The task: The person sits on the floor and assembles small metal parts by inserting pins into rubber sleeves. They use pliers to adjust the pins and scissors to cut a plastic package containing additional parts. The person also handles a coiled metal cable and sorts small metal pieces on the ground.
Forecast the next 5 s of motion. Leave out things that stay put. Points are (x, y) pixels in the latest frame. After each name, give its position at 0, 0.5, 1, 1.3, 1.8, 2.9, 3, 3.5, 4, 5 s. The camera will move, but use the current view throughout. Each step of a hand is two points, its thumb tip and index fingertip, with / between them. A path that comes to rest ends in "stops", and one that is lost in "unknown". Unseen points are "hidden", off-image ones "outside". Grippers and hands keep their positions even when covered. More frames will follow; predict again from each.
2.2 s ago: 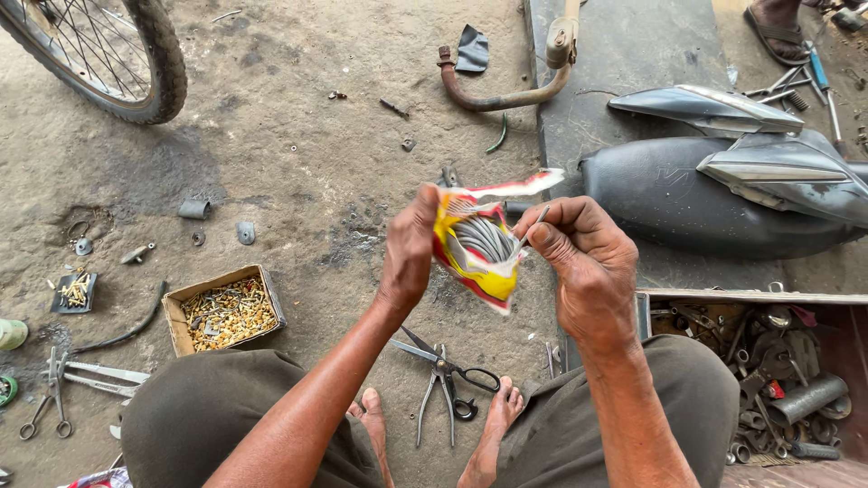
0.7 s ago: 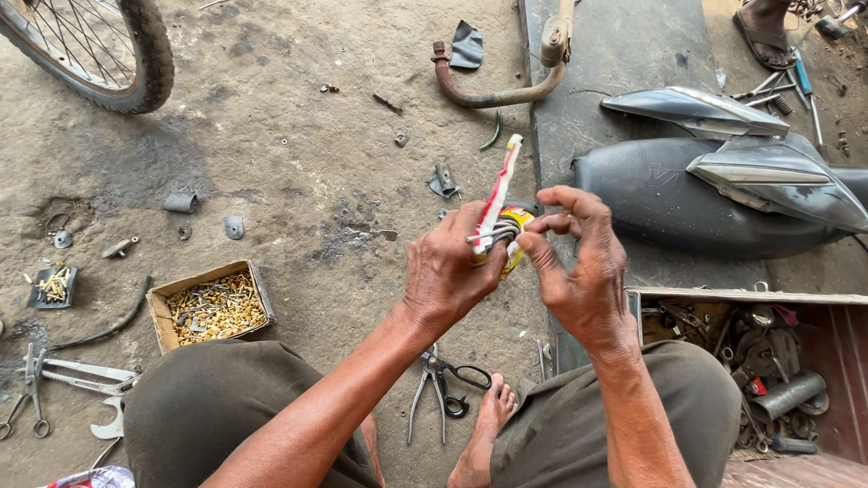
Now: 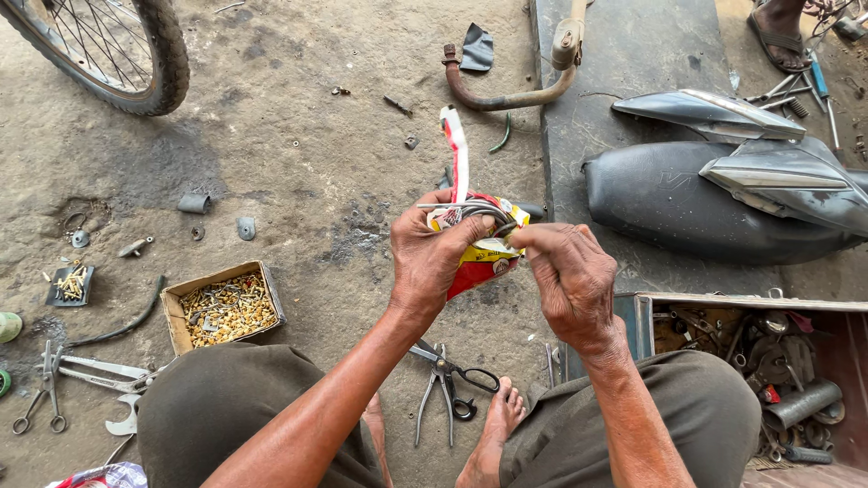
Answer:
yellow and red plastic packet of coiled grey tubing: (477, 241) (497, 244) (509, 251) (539, 290) (540, 311) (438, 223) (428, 212) (402, 181) (391, 161) (417, 172)
large black-handled scissors: (448, 367) (448, 367) (448, 367) (448, 367) (448, 367) (440, 361) (440, 362) (441, 358) (450, 344) (442, 283)
left hand: (488, 221)/(480, 198) (511, 233)/(497, 195) (520, 247)/(512, 211) (528, 288)/(528, 243) (522, 306)/(524, 272) (404, 121)/(410, 138) (384, 112)/(393, 122) (336, 82)/(358, 118) (312, 64)/(338, 92) (358, 94)/(356, 89)
right hand: (530, 244)/(521, 236) (519, 236)/(521, 219) (542, 231)/(543, 230) (564, 234)/(566, 230) (548, 236)/(550, 230) (437, 403)/(452, 358) (448, 401)/(452, 353) (456, 401)/(458, 346) (447, 370)/(459, 339) (508, 370)/(417, 337)

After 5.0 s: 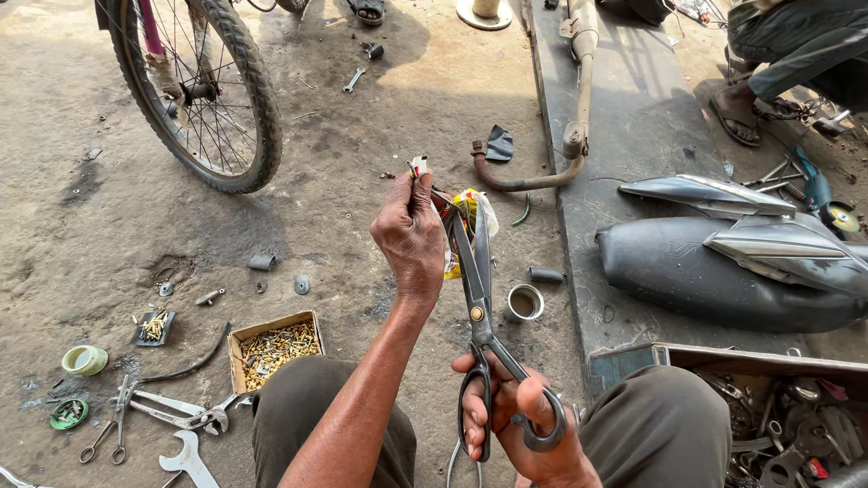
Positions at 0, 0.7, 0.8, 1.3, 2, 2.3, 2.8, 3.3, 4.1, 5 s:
yellow and red plastic packet of coiled grey tubing: (465, 230) (472, 235) (471, 239) (478, 236) (468, 246) (442, 255) (432, 257) (436, 260) (330, 362) (287, 368)
large black-handled scissors: (480, 325) (475, 338) (475, 350) (472, 323) (460, 323) (444, 328) (442, 329) (433, 328) (395, 387) (444, 343)
short piece of thin grey rubber tube: hidden hidden hidden hidden hidden hidden hidden hidden (310, 287) (190, 354)
left hand: (426, 175)/(424, 172) (425, 183)/(426, 182) (426, 181)/(428, 180) (433, 185)/(434, 183) (420, 195)/(423, 199) (399, 212)/(399, 207) (397, 219)/(397, 214) (387, 218)/(395, 218) (322, 295)/(325, 303) (221, 346)/(205, 354)
right hand: (542, 380)/(462, 365) (547, 390)/(453, 377) (550, 404)/(453, 391) (521, 373)/(454, 361) (482, 375)/(447, 364) (481, 378)/(428, 373) (481, 380)/(421, 375) (451, 383)/(420, 371) (401, 416)/(386, 427) (430, 409)/(433, 380)

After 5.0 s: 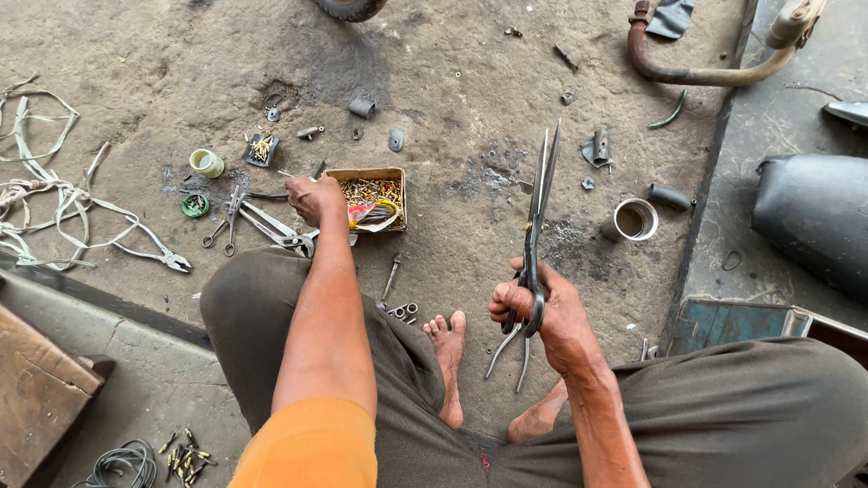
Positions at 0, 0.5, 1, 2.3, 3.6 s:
large black-handled scissors: (533, 230) (584, 217) (612, 235) (530, 275) (518, 287)
short piece of thin grey rubber tube: (290, 176) (402, 156) (597, 120) (489, 268) (482, 282)
left hand: (317, 176)/(302, 179) (404, 83)/(415, 67) (583, 126)/(589, 125) (504, 242)/(510, 245) (499, 268)/(506, 268)
right hand: (505, 287)/(513, 262) (550, 297)/(562, 254) (577, 312)/(600, 266) (518, 318)/(549, 311) (501, 323)/(534, 318)

